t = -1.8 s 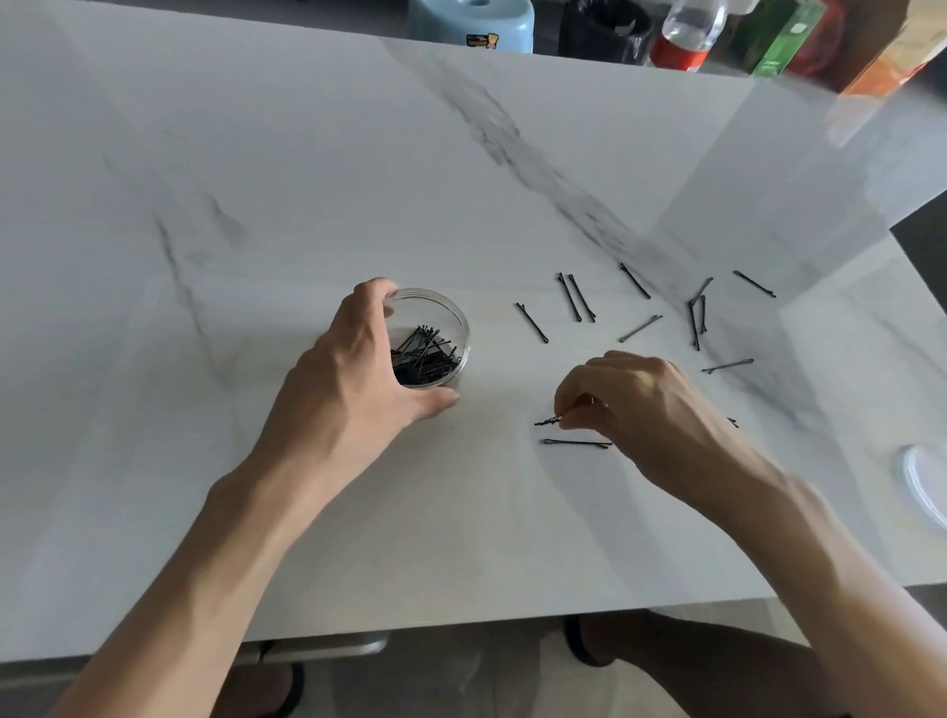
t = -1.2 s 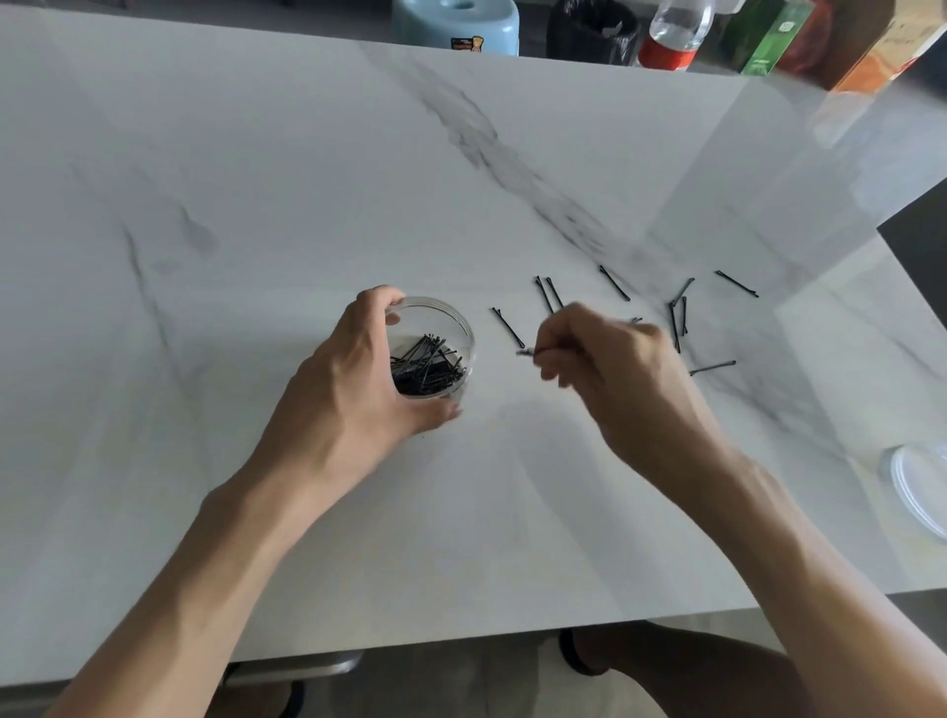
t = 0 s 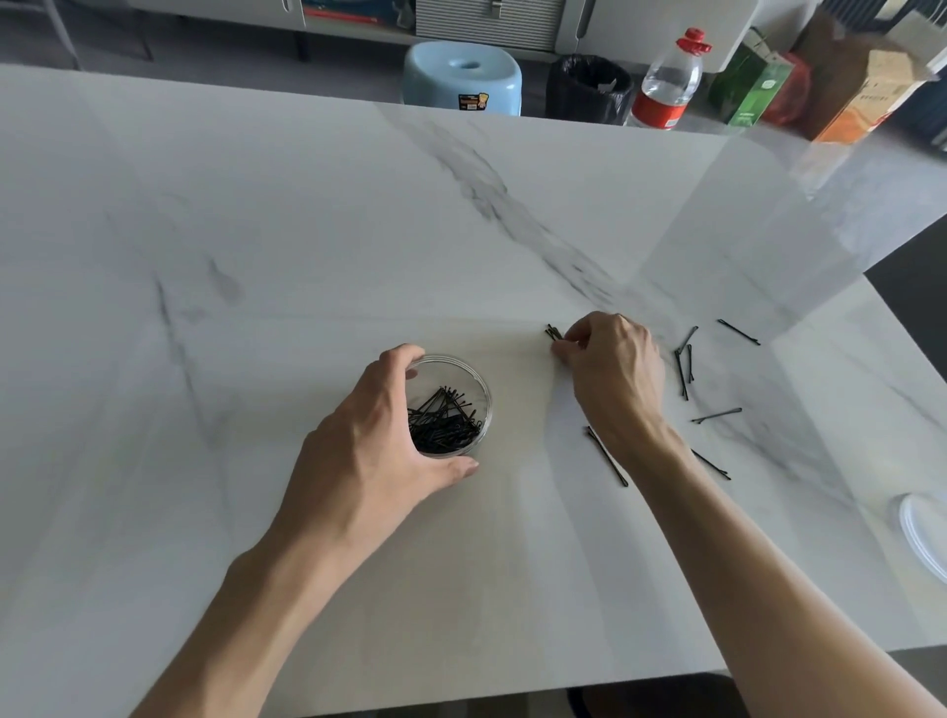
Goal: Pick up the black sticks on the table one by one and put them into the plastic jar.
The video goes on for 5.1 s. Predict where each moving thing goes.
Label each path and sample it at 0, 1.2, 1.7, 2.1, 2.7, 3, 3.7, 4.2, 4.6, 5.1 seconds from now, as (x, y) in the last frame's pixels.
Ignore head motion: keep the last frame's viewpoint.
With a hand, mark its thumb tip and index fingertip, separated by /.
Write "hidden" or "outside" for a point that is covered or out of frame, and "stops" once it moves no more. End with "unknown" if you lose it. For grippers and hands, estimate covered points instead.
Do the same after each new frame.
clear plastic jar: (447, 409) (461, 412) (494, 423) (501, 421) (506, 422) (510, 421) (535, 431) stops
black hairpin: (605, 456) (605, 456) (616, 455) (644, 452) (687, 430) (678, 441) hidden hidden hidden hidden
black hairpin: (712, 465) hidden hidden hidden (705, 458) (677, 440) hidden hidden hidden hidden
black hairpin: (716, 416) (716, 416) (716, 416) (716, 416) (716, 416) (716, 416) (716, 416) (705, 417) (690, 395) (671, 368)
left hand: (480, 468)/(427, 357) (494, 473)/(445, 361) (527, 487)/(477, 370) (533, 485)/(483, 369) (538, 485)/(488, 370) (544, 484)/(493, 369) (566, 495)/(521, 375) stops
right hand: (561, 343)/(570, 342) (497, 359)/(490, 352) (620, 453)/(625, 459) (655, 454)/(671, 450) (698, 439)/(702, 440) (697, 442)/(696, 448) (605, 395)/(592, 387) (752, 428)/(736, 425) (700, 357)/(708, 356) (721, 395)/(717, 403)

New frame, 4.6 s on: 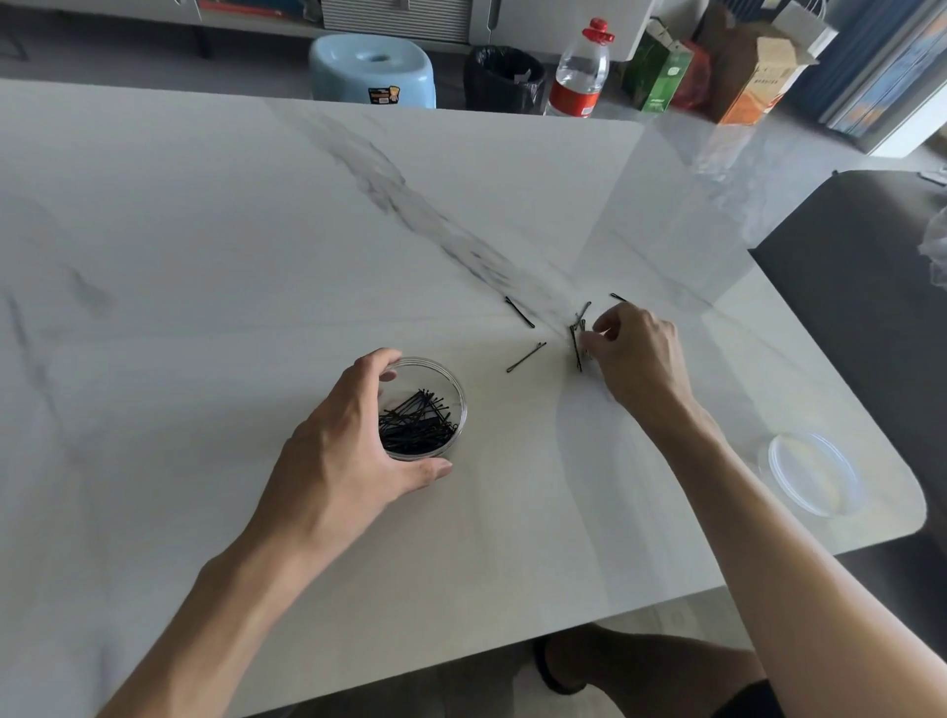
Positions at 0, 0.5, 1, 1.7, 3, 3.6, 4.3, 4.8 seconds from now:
black hairpin: (588, 367) (568, 343) (408, 402) hidden hidden hidden hidden hidden
black hairpin: (576, 348) (568, 343) (408, 402) hidden hidden hidden hidden hidden
black hairpin: (583, 332) (568, 343) (408, 402) hidden hidden hidden hidden hidden
black hairpin: (582, 314) (582, 314) (582, 314) (582, 314) (477, 340) (417, 403) hidden hidden
black hairpin: (519, 311) (519, 311) (519, 311) (518, 338) (471, 339) (407, 402) hidden hidden
black hairpin: (525, 357) (525, 357) (525, 357) (525, 357) (474, 339) (413, 402) hidden hidden
black hairpin: (620, 299) (620, 299) (620, 299) (620, 299) (620, 299) (620, 299) (629, 289) (515, 329)
right hand: (588, 330)/(598, 329) (609, 364)/(603, 371) (429, 388)/(427, 390) (515, 347)/(522, 338) (528, 353)/(507, 338) (432, 391)/(424, 391) (618, 298)/(623, 289) (529, 332)/(517, 330)

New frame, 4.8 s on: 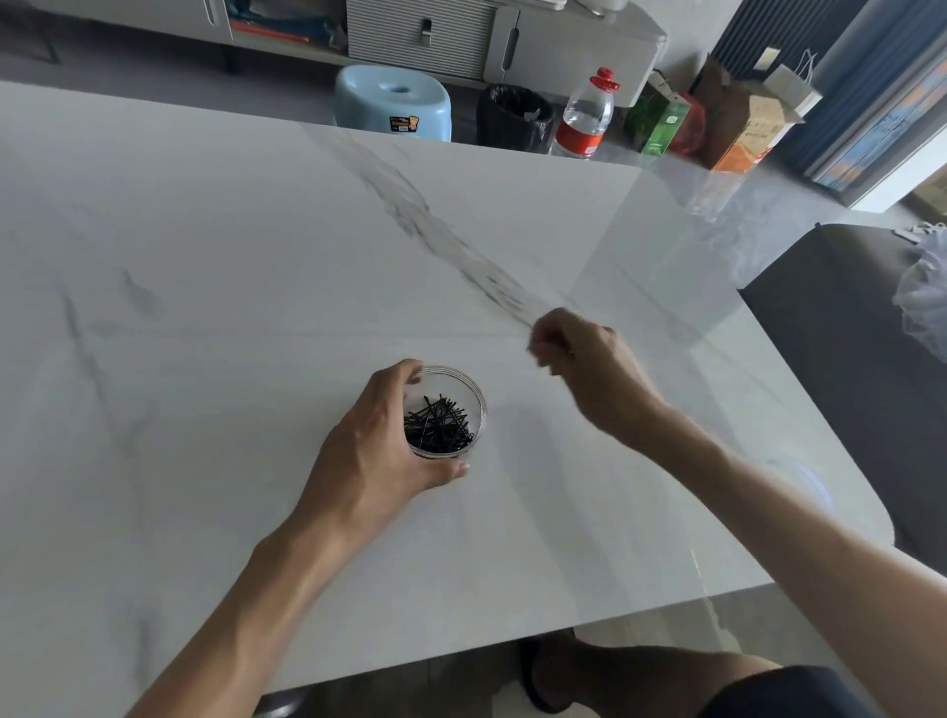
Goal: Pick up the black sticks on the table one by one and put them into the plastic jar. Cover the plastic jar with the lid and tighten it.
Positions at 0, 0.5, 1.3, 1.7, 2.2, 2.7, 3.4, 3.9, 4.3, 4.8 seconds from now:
clear plastic jar: (441, 415) (451, 441) (508, 481) (510, 481) (496, 497) (490, 500) stops
translucent round lid: (799, 481) (799, 481) (746, 480) (622, 501) (521, 499) (510, 504) (503, 501) (516, 522) (512, 507) (513, 510)
left hand: (469, 471)/(427, 367) (481, 504)/(444, 393) (537, 546)/(484, 431) (529, 545)/(482, 449) (537, 547)/(471, 443) (535, 544)/(461, 444) (536, 541)/(460, 446) (533, 543)/(457, 442) (531, 543)/(458, 444) (536, 542)/(465, 450)
right hand: (543, 353)/(534, 351) (576, 428)/(570, 419) (694, 508)/(725, 423) (598, 544)/(586, 403) (541, 537)/(471, 438) (537, 528)/(457, 444) (507, 543)/(483, 438) (526, 548)/(465, 468) (520, 536)/(479, 449) (507, 548)/(487, 440)

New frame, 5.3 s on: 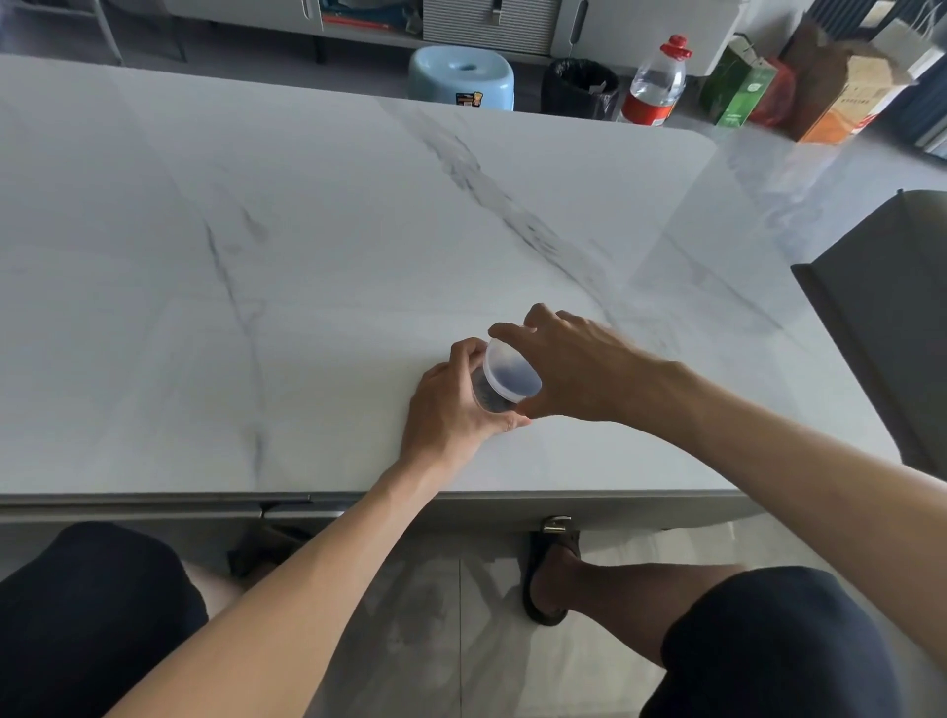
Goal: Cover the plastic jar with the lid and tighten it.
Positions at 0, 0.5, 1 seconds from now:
clear plastic jar: (502, 383) (679, 404) (845, 422)
translucent round lid: (512, 369) (694, 383) (860, 403)
left hand: (536, 421)/(488, 348) (577, 463)/(547, 378) (580, 470)/(554, 379)
right hand: (515, 406)/(497, 333) (662, 419)/(693, 344) (830, 434)/(871, 375)

